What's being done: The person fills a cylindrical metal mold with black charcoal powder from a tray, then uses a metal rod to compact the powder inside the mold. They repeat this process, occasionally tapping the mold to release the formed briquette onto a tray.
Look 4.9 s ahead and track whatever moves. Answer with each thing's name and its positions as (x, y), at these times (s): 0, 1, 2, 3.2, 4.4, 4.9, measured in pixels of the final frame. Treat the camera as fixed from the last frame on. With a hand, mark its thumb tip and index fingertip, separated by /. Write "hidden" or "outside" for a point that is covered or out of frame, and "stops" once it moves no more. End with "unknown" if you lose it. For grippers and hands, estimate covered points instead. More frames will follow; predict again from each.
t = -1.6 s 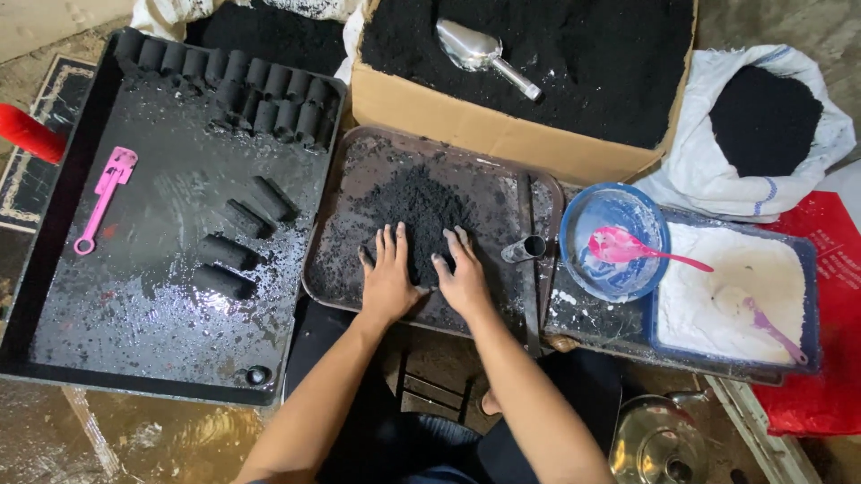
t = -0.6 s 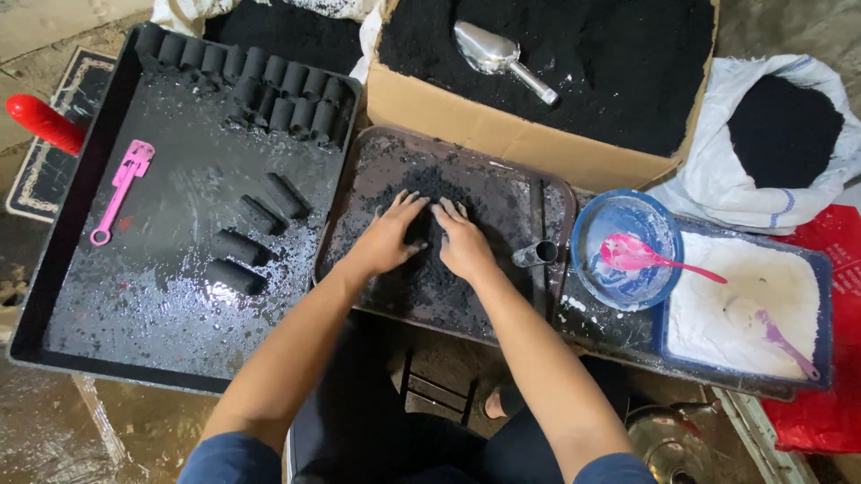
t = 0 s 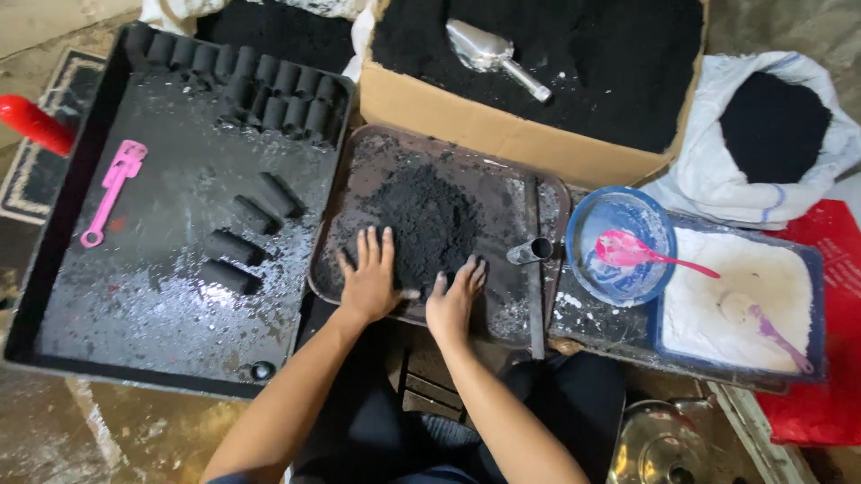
cylindrical metal mold: (530, 251) (530, 251) (530, 251) hidden (508, 283) (507, 277)
pile of black charcoal powder: (424, 221) (432, 222) (428, 212) (441, 230) stops
left hand: (402, 294)/(389, 231) (409, 281)/(390, 211) (419, 259)/(401, 210) (535, 279)/(530, 246) (489, 298)/(496, 270) (438, 279)/(418, 244)
right hand: (442, 277)/(473, 258) (440, 285)/(475, 252) (437, 266)/(450, 228) (497, 229)/(475, 206) (499, 295)/(504, 277) (497, 287)/(510, 275)

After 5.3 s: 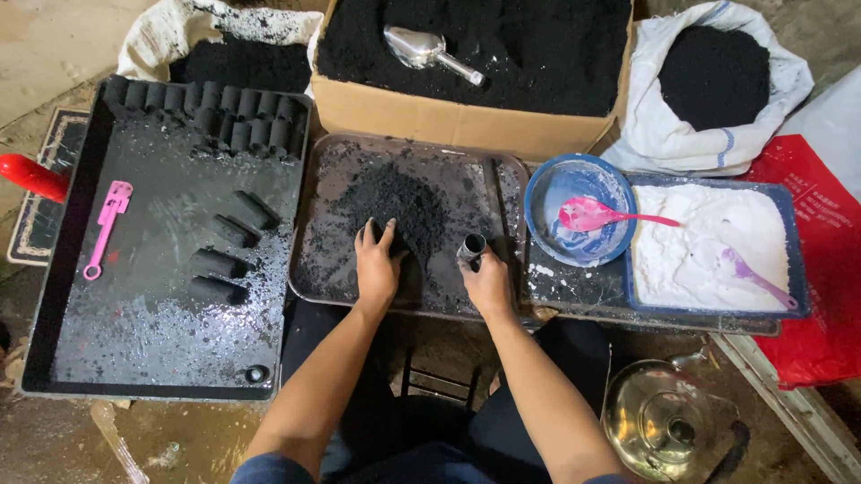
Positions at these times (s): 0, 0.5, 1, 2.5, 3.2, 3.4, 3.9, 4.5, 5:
left hand: (401, 252)/(390, 219) (382, 250)/(383, 231) (396, 254)/(389, 224) (449, 222)/(461, 219) (453, 228)/(464, 226) (454, 227)/(463, 229) (430, 219)/(453, 212) (385, 277)/(364, 236) (410, 271)/(385, 243)
right hand: (462, 265)/(472, 255) (461, 264)/(474, 253) (460, 260)/(469, 255) (453, 250)/(459, 242) (451, 255)/(464, 237) (451, 255)/(460, 237) stops

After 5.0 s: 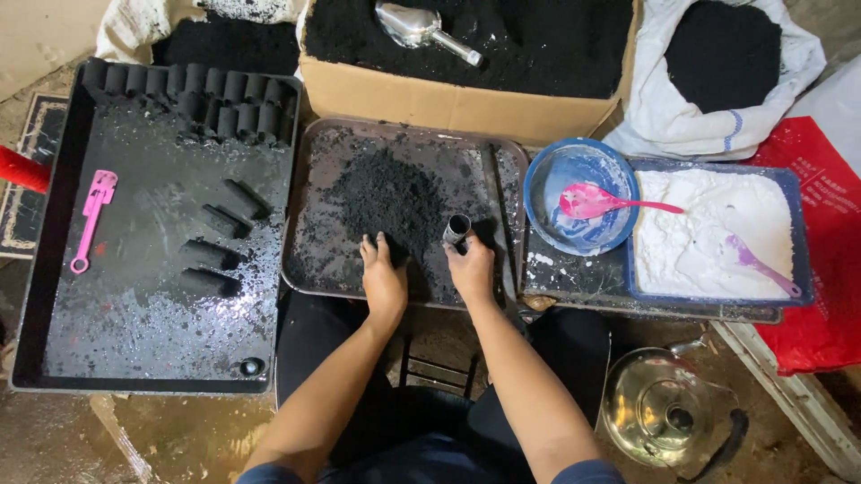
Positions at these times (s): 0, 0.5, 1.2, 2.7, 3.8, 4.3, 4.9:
left hand: (407, 261)/(380, 232) (372, 253)/(376, 234) (420, 212)/(443, 204) (445, 210)/(453, 212) (458, 215)/(463, 219) (454, 212)/(461, 214) (437, 213)/(454, 205)

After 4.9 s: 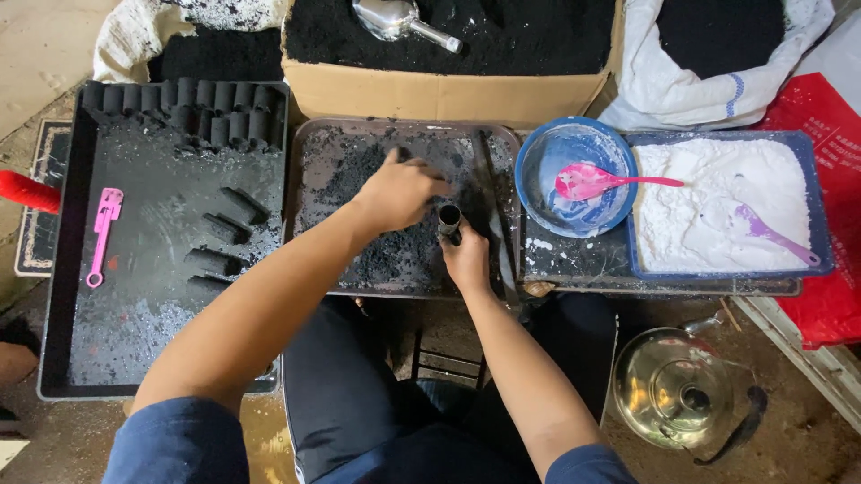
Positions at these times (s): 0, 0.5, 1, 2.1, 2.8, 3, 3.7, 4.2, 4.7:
left hand: (426, 204)/(443, 194) (393, 218)/(349, 218) (398, 234)/(381, 216) (444, 200)/(432, 191) (443, 202)/(445, 200) (442, 205)/(447, 201) (446, 203)/(451, 201) (446, 210)/(452, 210) (405, 204)/(411, 174)

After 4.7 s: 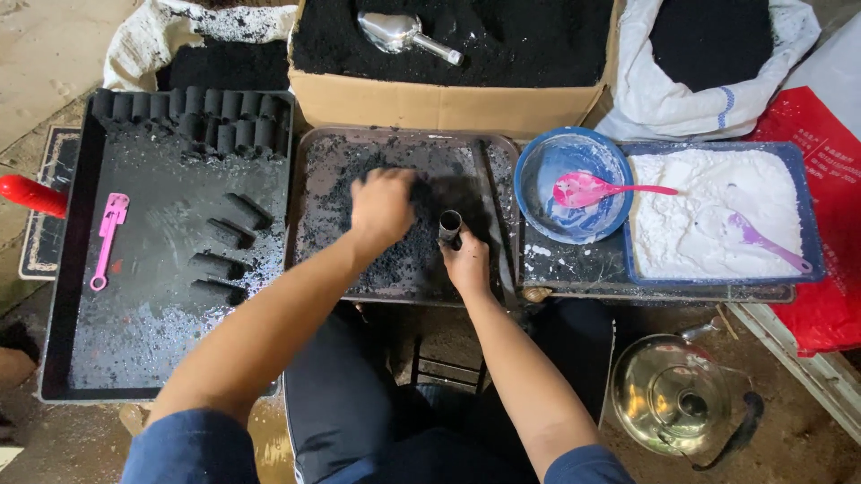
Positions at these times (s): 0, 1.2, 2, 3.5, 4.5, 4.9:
left hand: (407, 209)/(413, 180) (389, 258)/(385, 238) (425, 215)/(435, 212) (446, 212)/(446, 216) (449, 223)/(447, 212) (411, 246)/(428, 215)

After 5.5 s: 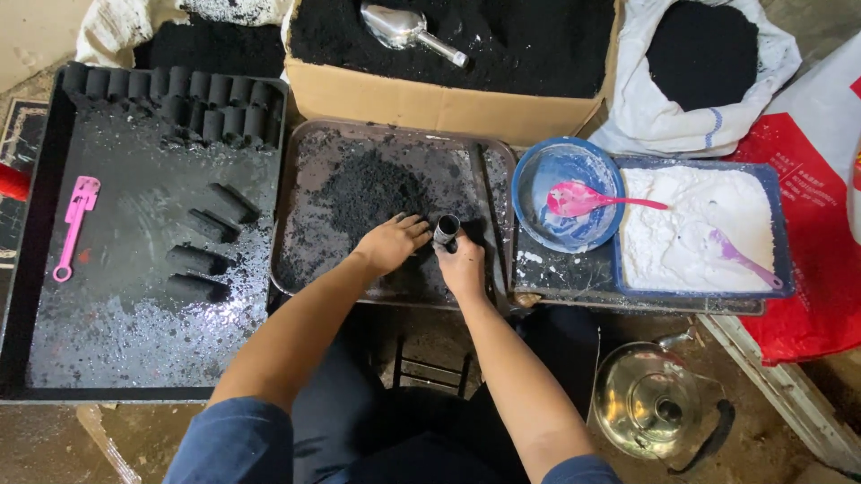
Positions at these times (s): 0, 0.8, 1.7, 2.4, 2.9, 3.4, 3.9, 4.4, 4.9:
left hand: (412, 256)/(426, 236) (395, 252)/(398, 247) (407, 214)/(422, 213) (435, 207)/(451, 215) (442, 209)/(433, 219) (439, 210)/(448, 212) (444, 211)/(450, 213) (437, 217)/(458, 210) (407, 244)/(366, 205)

